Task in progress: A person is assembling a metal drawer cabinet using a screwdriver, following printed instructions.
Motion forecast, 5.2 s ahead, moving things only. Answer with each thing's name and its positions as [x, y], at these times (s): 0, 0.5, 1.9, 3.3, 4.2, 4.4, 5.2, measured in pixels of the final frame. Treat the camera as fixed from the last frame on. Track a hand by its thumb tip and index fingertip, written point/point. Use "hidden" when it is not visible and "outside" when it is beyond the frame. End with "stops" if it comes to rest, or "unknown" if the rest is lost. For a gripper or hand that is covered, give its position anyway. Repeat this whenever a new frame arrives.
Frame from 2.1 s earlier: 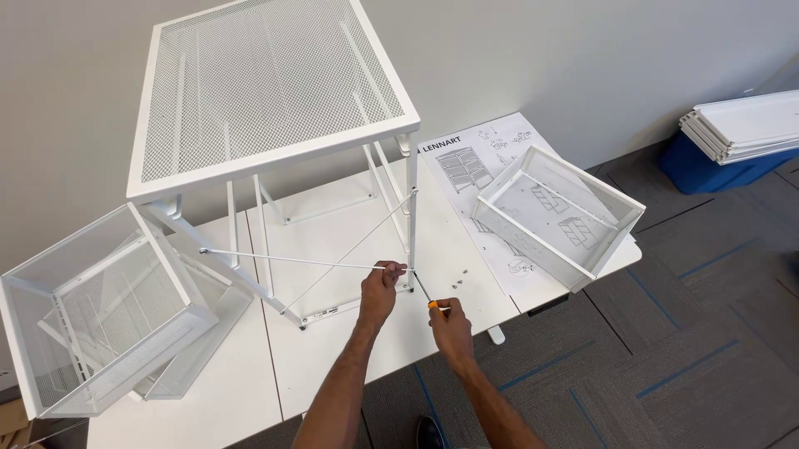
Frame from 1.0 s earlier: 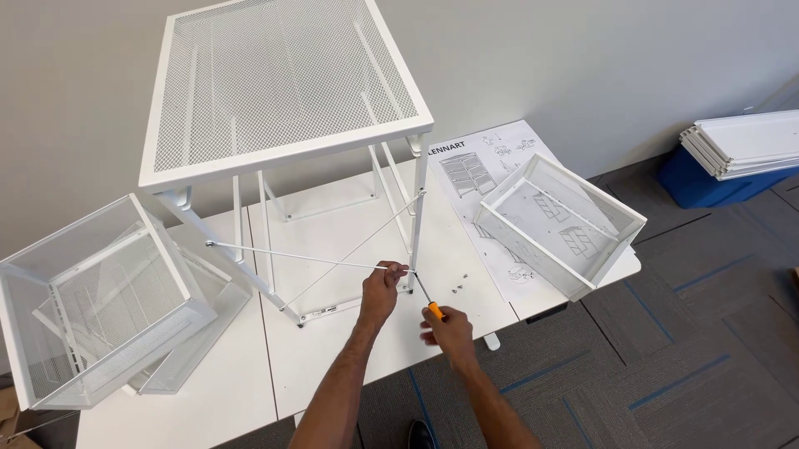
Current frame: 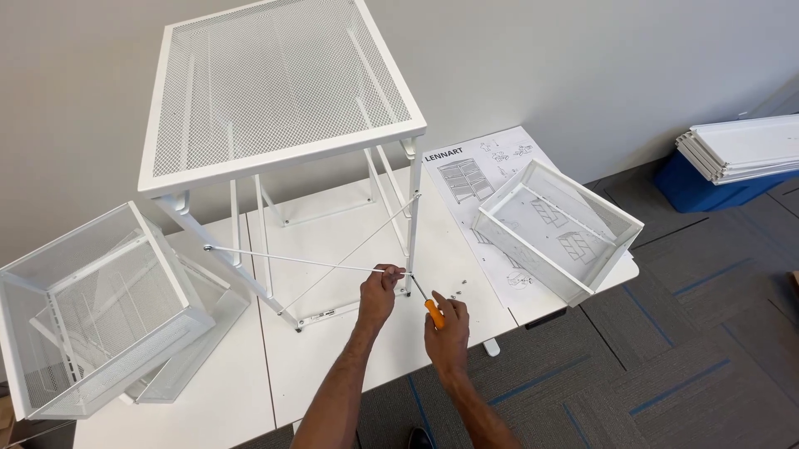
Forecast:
orange-handled screwdriver: [429, 304] [428, 306] [430, 309] [463, 330] [461, 344] [438, 351] [322, 361]
small metal screw: [411, 274] [410, 274] [402, 271] [439, 313] hidden hidden hidden
left hand: [388, 267]/[400, 273] [386, 265]/[398, 270] [386, 265]/[398, 270] [440, 321]/[440, 310] [387, 334]/[387, 339] [298, 336]/[298, 337] [283, 309]/[285, 295]
right hand: [430, 317]/[434, 293] [425, 310]/[428, 306] [434, 314]/[431, 310] [466, 330]/[463, 334] [468, 340]/[451, 352] [441, 346]/[427, 361] [322, 364]/[317, 372]

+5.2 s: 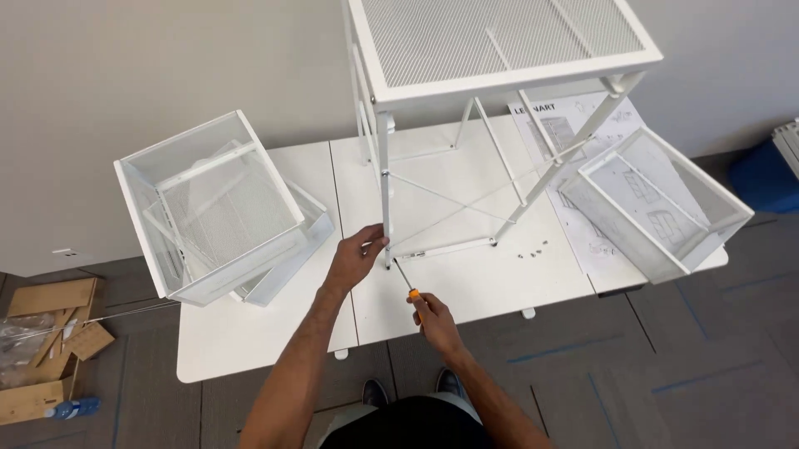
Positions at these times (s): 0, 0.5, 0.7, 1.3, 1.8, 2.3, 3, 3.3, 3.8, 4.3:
right hand: [415, 295]/[406, 302] [405, 292]/[395, 297] [406, 294]/[396, 298] [400, 295]/[407, 291] [401, 283]/[384, 288] [405, 292]/[410, 287] [393, 287]/[398, 297] [402, 286]/[391, 295] [402, 292]/[408, 284] [400, 285]/[388, 298]

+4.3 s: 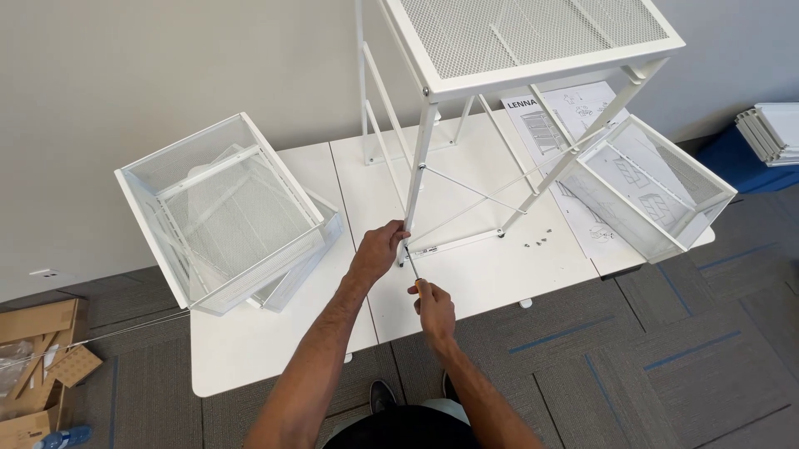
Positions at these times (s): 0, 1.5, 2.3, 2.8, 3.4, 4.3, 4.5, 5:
right hand: [419, 281]/[407, 295] [421, 284]/[425, 282] [418, 284]/[423, 284] [418, 284]/[425, 283] [422, 283]/[428, 283] [420, 283]/[425, 285] [419, 286]/[427, 282] [417, 278]/[413, 286]

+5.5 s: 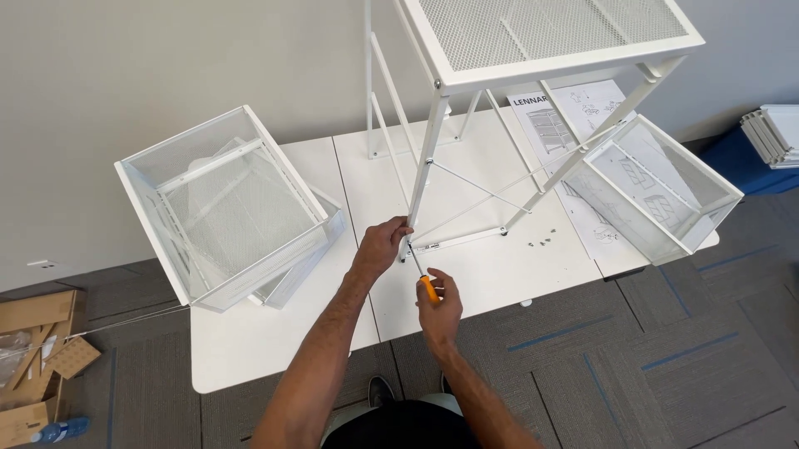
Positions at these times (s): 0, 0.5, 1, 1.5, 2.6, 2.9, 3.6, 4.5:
orange-handled screwdriver: [424, 281] [421, 282] [423, 282] [424, 280] [453, 293] [489, 298] [555, 269] [548, 270]
small metal screw: [408, 242] [408, 243] [410, 243] [414, 244] [441, 261] [477, 269] [519, 257] hidden
left hand: [411, 229]/[412, 223] [410, 229]/[410, 223] [410, 228]/[411, 222] [411, 228]/[411, 223] [414, 234]/[406, 216] [404, 273]/[404, 295] [523, 263]/[519, 257] [422, 270]/[421, 270]
right hand: [422, 284]/[430, 273] [418, 279]/[414, 284] [419, 284]/[429, 274] [426, 278]/[414, 291] [456, 297]/[445, 310] [493, 298]/[480, 313] [557, 272]/[558, 269] [549, 262]/[540, 277]

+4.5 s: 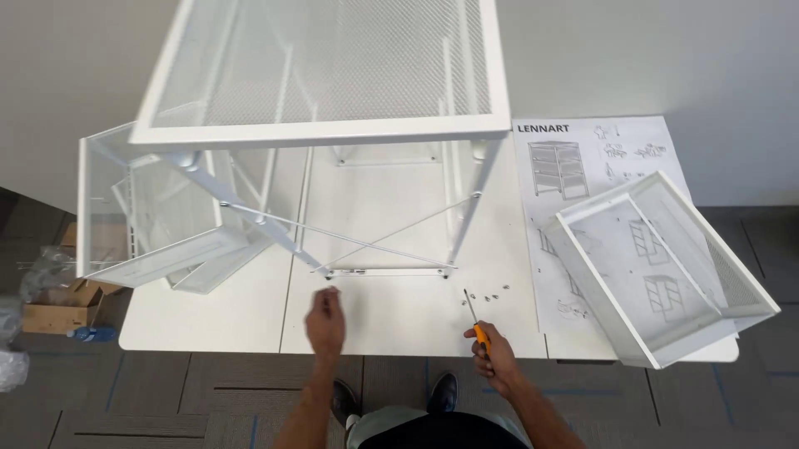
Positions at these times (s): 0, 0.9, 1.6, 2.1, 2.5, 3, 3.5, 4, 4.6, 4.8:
orange-handled screwdriver: [478, 329] [313, 287] [251, 274] [248, 268] [250, 274] [217, 263] [232, 268] [237, 269] [254, 265] [241, 265]
thin white metal cross brace: [365, 244] [365, 244] [365, 244] [365, 244] [365, 244] [365, 244] [365, 244] [365, 244] [316, 252] [328, 251]
small metal screw: [225, 203] [225, 203] [226, 211] [225, 207] [228, 207] [203, 207] [209, 205] [213, 204] [223, 200] [216, 201]
left hand: [338, 293]/[342, 292] [267, 223]/[283, 196] [292, 223]/[309, 225] [294, 223]/[306, 228] [293, 222]/[304, 229] [285, 222]/[297, 226] [292, 228]/[280, 200] [308, 235]/[273, 211] [317, 238]/[339, 215] [340, 232]/[351, 227]
right hand: [482, 321]/[468, 334] [308, 306]/[320, 281] [236, 291]/[260, 267] [232, 286]/[271, 253] [250, 278]/[243, 266] [222, 288]/[210, 256] [210, 296]/[252, 256] [225, 289]/[251, 254] [242, 293]/[273, 259] [235, 293]/[261, 258]

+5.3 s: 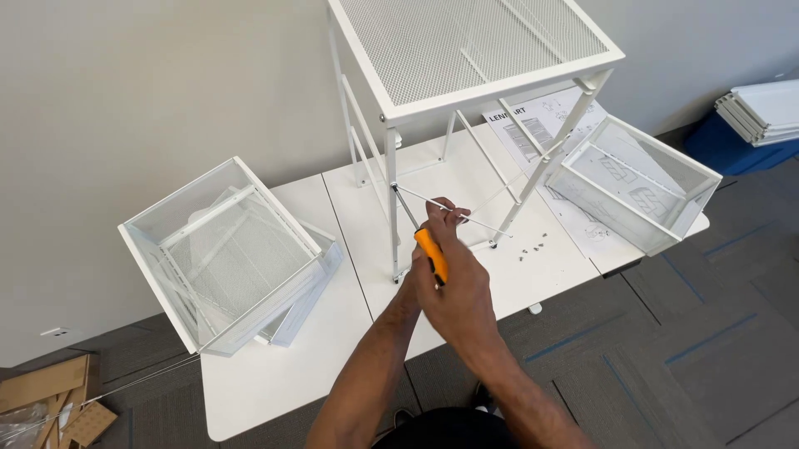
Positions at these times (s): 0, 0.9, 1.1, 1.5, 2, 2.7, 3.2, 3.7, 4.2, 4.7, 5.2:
orange-handled screwdriver: [423, 236] [430, 228] [433, 226] [436, 232] [444, 226] [447, 232] [438, 237] [447, 234] [440, 229] [441, 235] [447, 229]
thin white metal cross brace: [467, 218] [473, 222] [486, 235] stops
small metal screw: [395, 186] [396, 182] [395, 181] [409, 181] stops
left hand: [443, 203]/[448, 206] [460, 215]/[449, 210] [401, 225]/[402, 229] [403, 210]/[408, 204] [407, 212]/[413, 208] [407, 210]/[411, 204] [407, 213]/[409, 205] [408, 213]/[412, 208] [405, 212]/[410, 208] [407, 213]/[412, 206] [401, 212]/[410, 201]
right hand: [423, 259]/[430, 215] [432, 247]/[436, 217] [433, 241]/[440, 216] [433, 243]/[435, 236] [465, 240]/[436, 220] [448, 241]/[461, 208] [444, 254]/[426, 229] [451, 244]/[452, 207] [444, 243]/[434, 224] [431, 243]/[440, 221] [446, 240]/[452, 216]

